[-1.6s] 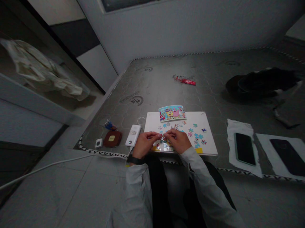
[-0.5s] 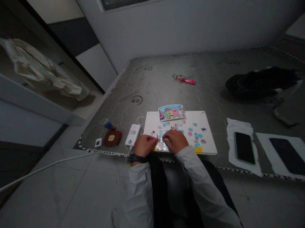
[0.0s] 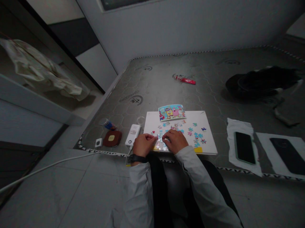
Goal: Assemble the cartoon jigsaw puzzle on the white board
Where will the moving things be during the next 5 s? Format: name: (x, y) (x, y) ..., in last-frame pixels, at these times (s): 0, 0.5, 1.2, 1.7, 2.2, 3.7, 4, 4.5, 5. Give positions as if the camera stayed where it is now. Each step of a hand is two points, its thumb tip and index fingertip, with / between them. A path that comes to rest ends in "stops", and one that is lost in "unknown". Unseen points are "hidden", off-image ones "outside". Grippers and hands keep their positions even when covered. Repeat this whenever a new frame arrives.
left hand: (156, 138)/(154, 140) (152, 141)/(150, 143) (158, 145)/(154, 146) (159, 145)/(155, 147) (158, 142)/(155, 146) (153, 135)/(153, 137) (154, 134)/(154, 136) (154, 133)/(155, 136) (146, 133)/(145, 133)
right hand: (164, 140)/(163, 139) (164, 139)/(164, 138) (165, 138)/(165, 138) (165, 139)/(165, 139) (165, 138)/(165, 139) (186, 138)/(187, 135) (182, 141)/(182, 138) (180, 141)/(181, 140) (195, 133)/(195, 133)

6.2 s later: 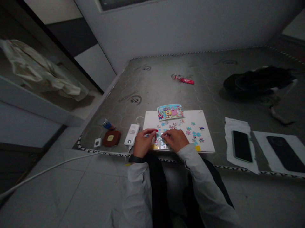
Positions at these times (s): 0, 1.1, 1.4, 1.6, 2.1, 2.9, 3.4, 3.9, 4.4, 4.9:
red and pink puzzle piece: (157, 130) (157, 141) (157, 142) (157, 142) (156, 141) hidden hidden hidden hidden hidden
left hand: (156, 132)/(156, 130) (159, 145)/(157, 147) (158, 146)/(156, 150) (158, 146)/(156, 150) (157, 145)/(154, 148) (154, 137)/(152, 140) (145, 135)/(144, 136) (148, 134)/(147, 134) (156, 131)/(156, 131) (155, 131)/(155, 131)
right hand: (162, 137)/(162, 137) (161, 139)/(161, 141) (162, 142)/(164, 142) (161, 145)/(163, 144) (162, 145)/(163, 144) (169, 149)/(169, 144) (179, 139)/(180, 137) (201, 134)/(202, 133) (202, 139)/(204, 136) (202, 141)/(205, 140)

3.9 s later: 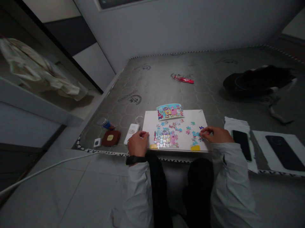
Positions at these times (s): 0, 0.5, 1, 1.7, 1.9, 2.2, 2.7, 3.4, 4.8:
purple multicolored puzzle piece: (201, 139) (201, 139) (202, 139) (164, 132) (165, 132) (163, 132) (162, 133) (162, 135) (159, 137)
left hand: (147, 133)/(147, 134) (155, 131)/(155, 131) (154, 130)/(154, 131) (162, 131)/(161, 132) (165, 134)/(163, 133) (161, 131)/(160, 132) (160, 131)/(160, 133) (161, 134)/(162, 137) (157, 137)/(157, 139)
right hand: (201, 133)/(201, 133) (202, 139)/(204, 135) (202, 141)/(204, 139) (165, 132)/(166, 132) (165, 132)/(167, 132) (162, 135)/(165, 135) (161, 136)/(162, 138) (163, 132)/(165, 135) (162, 139)/(162, 140)

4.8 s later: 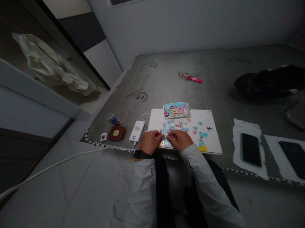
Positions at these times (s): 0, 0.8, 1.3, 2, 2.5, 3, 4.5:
left hand: (163, 135)/(162, 137) (162, 135)/(160, 135) (162, 137)/(159, 138) (159, 133)/(157, 134) (163, 136)/(161, 135) (160, 132)/(158, 133) (154, 133)/(153, 134)
right hand: (168, 138)/(168, 138) (167, 139)/(167, 138) (167, 138)/(168, 138) (173, 132)/(172, 132) (180, 129)/(180, 128) (211, 127)/(212, 127) (209, 130)/(209, 130)

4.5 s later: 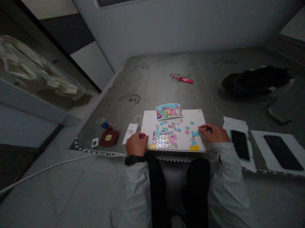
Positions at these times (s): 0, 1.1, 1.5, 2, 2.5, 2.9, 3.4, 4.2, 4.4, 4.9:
dark blue puzzle piece: (200, 127) (200, 127) (201, 127) (201, 129) (200, 128) (200, 129) (181, 126) (159, 139) (155, 142) (155, 142)
left hand: (147, 136)/(146, 136) (147, 132)/(146, 134) (147, 131)/(147, 133) (147, 131)/(146, 132) (147, 131)/(146, 133) (148, 131)/(147, 132) (157, 131)/(156, 132) (152, 142)/(151, 145) stops
right hand: (200, 129)/(200, 129) (205, 130)/(206, 127) (202, 129)/(202, 128) (202, 129)/(202, 128) (200, 129)/(202, 128) (200, 130)/(201, 129) (181, 127)/(182, 124) (160, 141)/(160, 139) (157, 144)/(157, 142) (158, 143)/(157, 142)

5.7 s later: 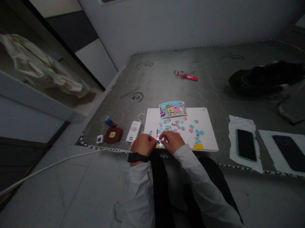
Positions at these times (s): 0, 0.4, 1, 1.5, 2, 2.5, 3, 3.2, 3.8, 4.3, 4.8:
left hand: (157, 142)/(154, 142) (157, 142)/(154, 142) (158, 141)/(154, 141) (153, 133)/(151, 136) (153, 133)/(152, 135) (154, 133)/(153, 136) (154, 134)/(153, 136) (153, 133)/(152, 136) (151, 132)/(150, 132) stops
right hand: (162, 141)/(160, 140) (161, 141)/(160, 139) (162, 141)/(161, 139) (180, 130)/(179, 129) (183, 136)/(182, 133) (183, 136)/(180, 135) (182, 136)/(181, 135) (182, 136)/(181, 135) (202, 132)/(201, 131) (209, 135)/(206, 131) (208, 133)/(205, 130)

